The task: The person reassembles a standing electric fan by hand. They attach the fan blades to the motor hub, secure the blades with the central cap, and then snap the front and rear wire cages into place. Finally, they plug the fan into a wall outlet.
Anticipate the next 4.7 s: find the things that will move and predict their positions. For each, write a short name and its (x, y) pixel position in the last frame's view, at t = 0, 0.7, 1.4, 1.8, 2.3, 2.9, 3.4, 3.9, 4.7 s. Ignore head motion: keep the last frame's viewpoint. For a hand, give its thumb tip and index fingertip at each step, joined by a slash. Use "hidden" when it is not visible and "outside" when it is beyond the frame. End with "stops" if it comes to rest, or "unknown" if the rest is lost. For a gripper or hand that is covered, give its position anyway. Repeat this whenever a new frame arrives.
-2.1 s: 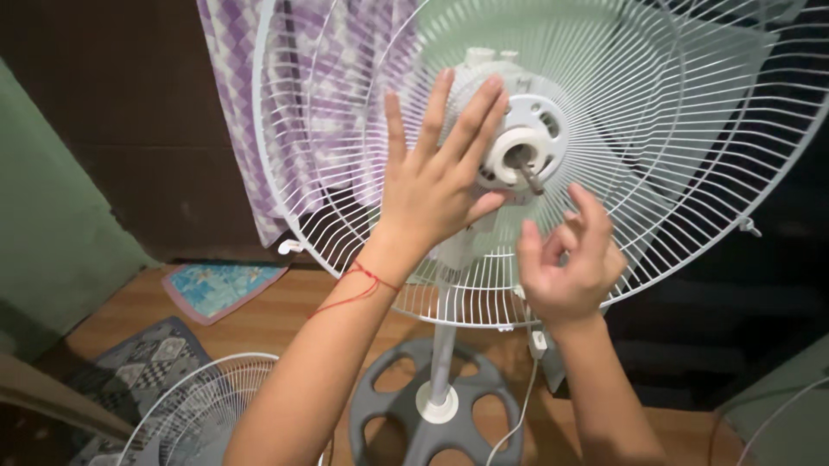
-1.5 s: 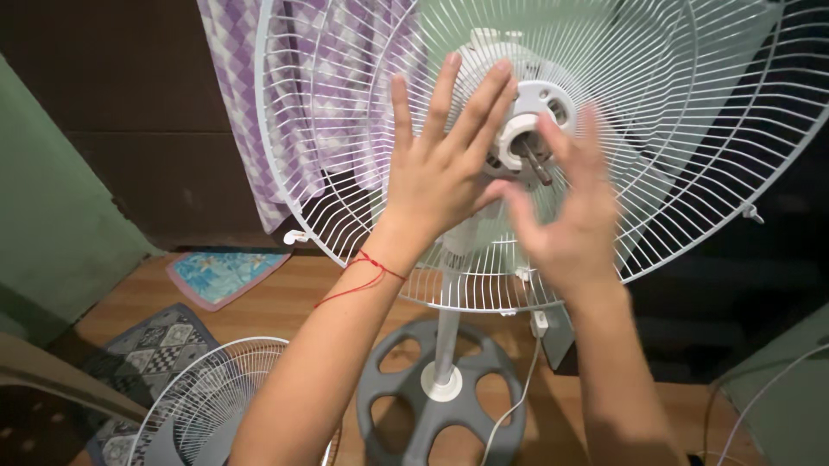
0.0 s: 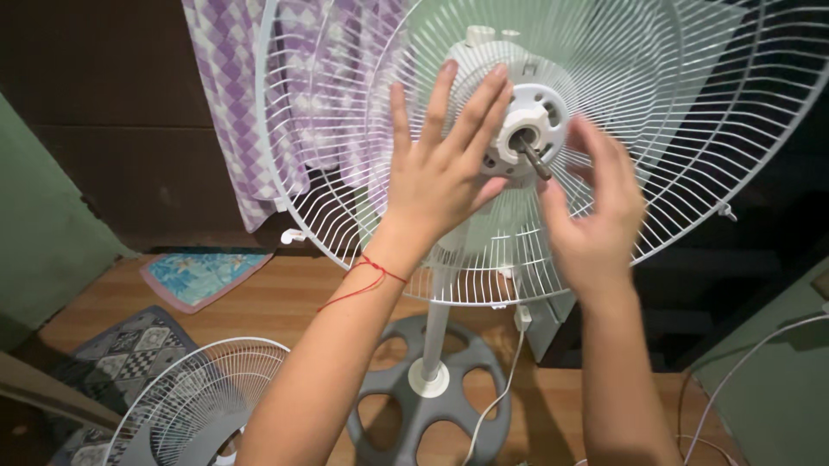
left hand: (499, 188)/(505, 85) (506, 188)/(515, 98) (506, 192)/(504, 100) (500, 196)/(503, 100) (516, 183)/(499, 96) (509, 185)/(500, 98) (495, 183)/(501, 96) (500, 175)/(509, 93) (494, 174)/(496, 82)
right hand: (550, 183)/(579, 118) (517, 176)/(545, 115) (516, 172)/(545, 116) (516, 175)/(543, 119) (499, 177)/(547, 162) (497, 168)/(551, 152) (496, 174)/(548, 149) (501, 140)/(553, 132) (491, 163)/(529, 114)

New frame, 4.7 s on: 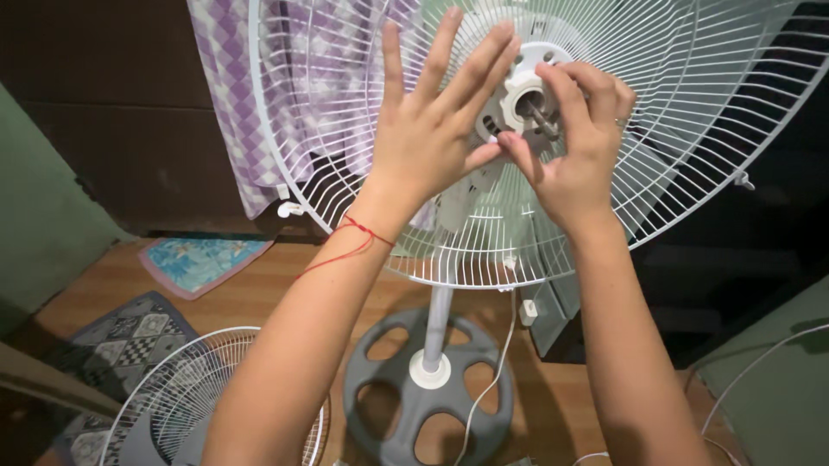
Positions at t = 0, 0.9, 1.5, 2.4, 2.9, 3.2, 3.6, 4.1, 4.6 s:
white wire rear fan cage with clips: (525, 95) (542, 91) (557, 97) (538, 94) (544, 106) (537, 100) stops
white plastic lock nut: (527, 102) (544, 96) (557, 100) (531, 96) (535, 112) (528, 107) (538, 105) stops
left hand: (500, 148)/(506, 45) (362, 319)/(419, 277) (457, 253)/(465, 243) (438, 249)/(446, 239) (436, 254)/(442, 241) (435, 255)/(442, 244) stops
right hand: (497, 136)/(540, 82) (512, 115)/(559, 64) (529, 130)/(568, 69) (497, 118)/(542, 67) (500, 134)/(546, 82) (499, 133)/(542, 77) (507, 105)/(563, 113) (492, 110)/(556, 112) (513, 87)/(556, 95)

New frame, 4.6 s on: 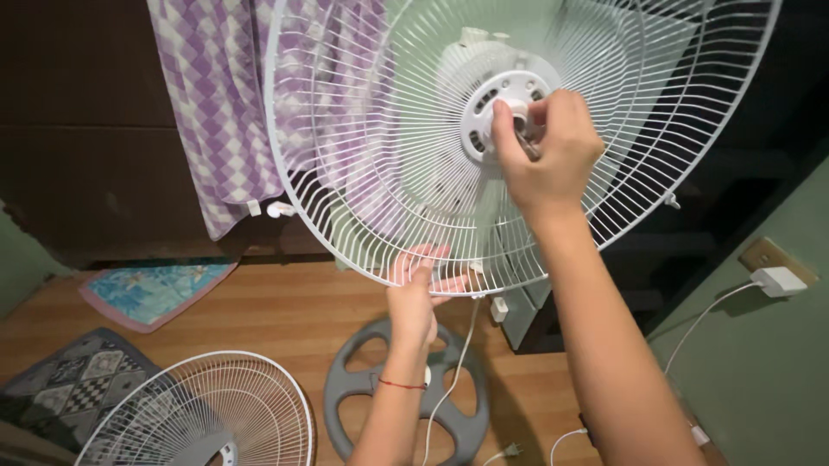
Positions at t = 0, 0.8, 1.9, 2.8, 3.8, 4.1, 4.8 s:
white wire rear fan cage with clips: (506, 116) (505, 122) (517, 116) (532, 119) (523, 126) stops
white plastic lock nut: (514, 119) (510, 132) (510, 123) (521, 117) (525, 131) stops
right hand: (496, 107)/(531, 113) (515, 162)/(535, 123) (499, 147)/(503, 108) (514, 146)/(529, 96) (502, 168)/(543, 102) (492, 136)/(543, 122) (506, 149)/(538, 161)

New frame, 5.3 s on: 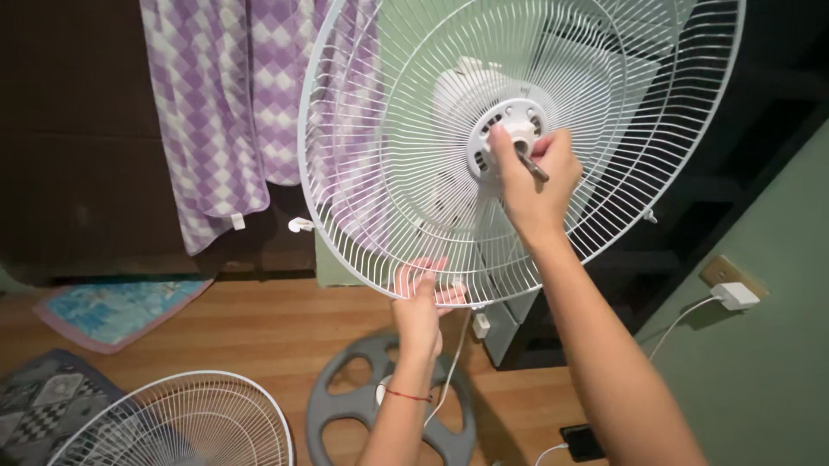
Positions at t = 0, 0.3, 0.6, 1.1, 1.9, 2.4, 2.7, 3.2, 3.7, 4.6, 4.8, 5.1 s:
white wire rear fan cage with clips: (509, 140) (514, 141) (510, 142) (516, 143) (527, 141) (517, 146) (517, 139) (527, 139) (535, 136) (506, 190) (495, 226) (487, 208)
fan stand with motor and gray base: (402, 365) (402, 365) (402, 365) (402, 365) (402, 365) (402, 365) (402, 365) (402, 365) (402, 365) (402, 365) (428, 327) (419, 314)
left hand: (431, 273)/(429, 262) (432, 274)/(429, 263) (429, 273)/(426, 261) (433, 273)/(428, 254) (439, 274)/(440, 258) (433, 271)/(432, 256) (432, 267)/(431, 252) (438, 268)/(440, 251) (455, 283)/(453, 261) (421, 277)/(412, 249) (412, 268)/(402, 241) (408, 257)/(399, 231)
right hand: (495, 132)/(535, 150) (510, 174)/(542, 119) (485, 154)/(535, 153) (514, 179)/(520, 133) (505, 165)/(551, 138) (508, 172)/(545, 142) (499, 167)/(549, 135) (502, 170)/(540, 131) (507, 142)/(550, 141) (424, 356)/(424, 331) (416, 336)/(422, 322) (412, 324)/(418, 310)

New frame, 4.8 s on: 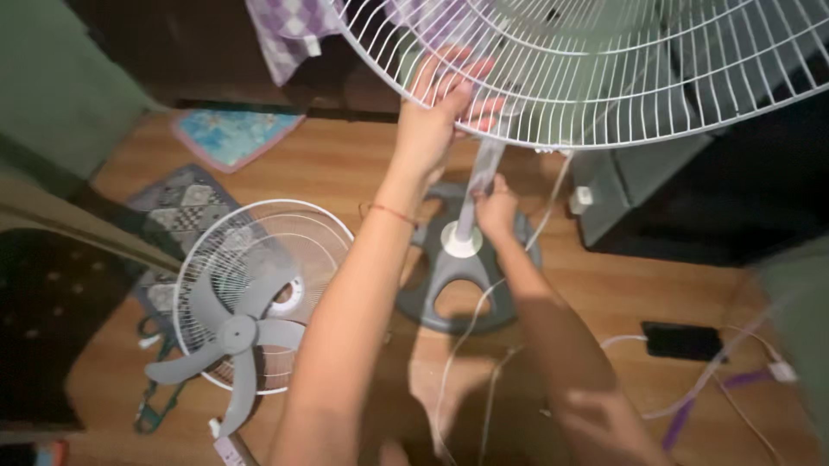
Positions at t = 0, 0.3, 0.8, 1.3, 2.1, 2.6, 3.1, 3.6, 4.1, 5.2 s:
white wire rear fan cage with clips: (596, 26) outside outside hidden hidden outside stops
gray five-blade fan propeller: (237, 334) (237, 334) (237, 334) (217, 376) (235, 331) (331, 274) (393, 200) outside hidden outside
round white blade cap: hidden hidden hidden hidden (276, 349) (276, 349) (302, 320) (404, 143) hidden hidden
fan stand with motor and gray base: (482, 179) (477, 166) (515, 128) stops
left hand: (464, 89)/(458, 50) (462, 76)/(457, 39) (465, 74)/(460, 40) (314, 318)/(311, 318) (263, 363)/(229, 350) (360, 311)/(360, 288) (312, 315)/(310, 311) (429, 139)/(414, 124) outside outside
right hand: (474, 193)/(484, 179) (472, 180)/(481, 166) (505, 163)/(513, 147) (440, 271)/(438, 277) (419, 309)/(418, 304) (439, 256)/(428, 231) (545, 204)/(536, 188) (795, 61)/(787, 38) outside outside

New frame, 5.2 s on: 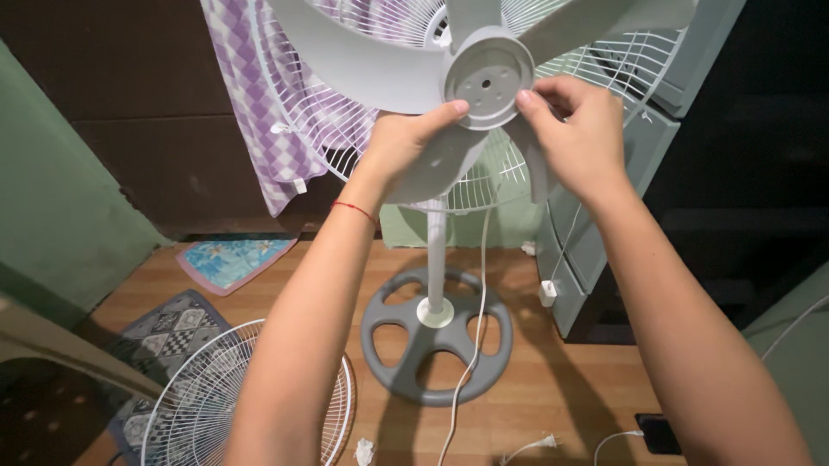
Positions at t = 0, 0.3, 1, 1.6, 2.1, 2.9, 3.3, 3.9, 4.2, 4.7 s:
white wire rear fan cage with clips: (464, 31) (464, 31) (464, 31) (464, 31) (468, 40) (455, 21) (465, 36) (439, 24) stops
gray five-blade fan propeller: (487, 83) (480, 83) (467, 85) (473, 91) (460, 89) (455, 44) (466, 60) (447, 53) stops
round white blade cap: hidden hidden hidden hidden (402, 233) (408, 229) (413, 235) (410, 164) (433, 149) (421, 61)
left hand: (459, 109)/(457, 101) (452, 107)/(450, 99) (437, 102)/(438, 45) (380, 117)/(364, 94) (417, 205)/(409, 184) (423, 201)/(416, 189) (425, 209)/(417, 193) (401, 132)/(416, 106) (442, 156)/(455, 137) (415, 118)/(397, 99)
right hand: (522, 96)/(528, 90) (515, 98)/(524, 94) (499, 100)/(490, 90) (497, 99)/(493, 103) (477, 84)/(495, 76) (474, 49)/(491, 64) (478, 71)/(486, 87) (444, 201)/(432, 149) (478, 149)/(474, 115) (465, 92)/(470, 52)

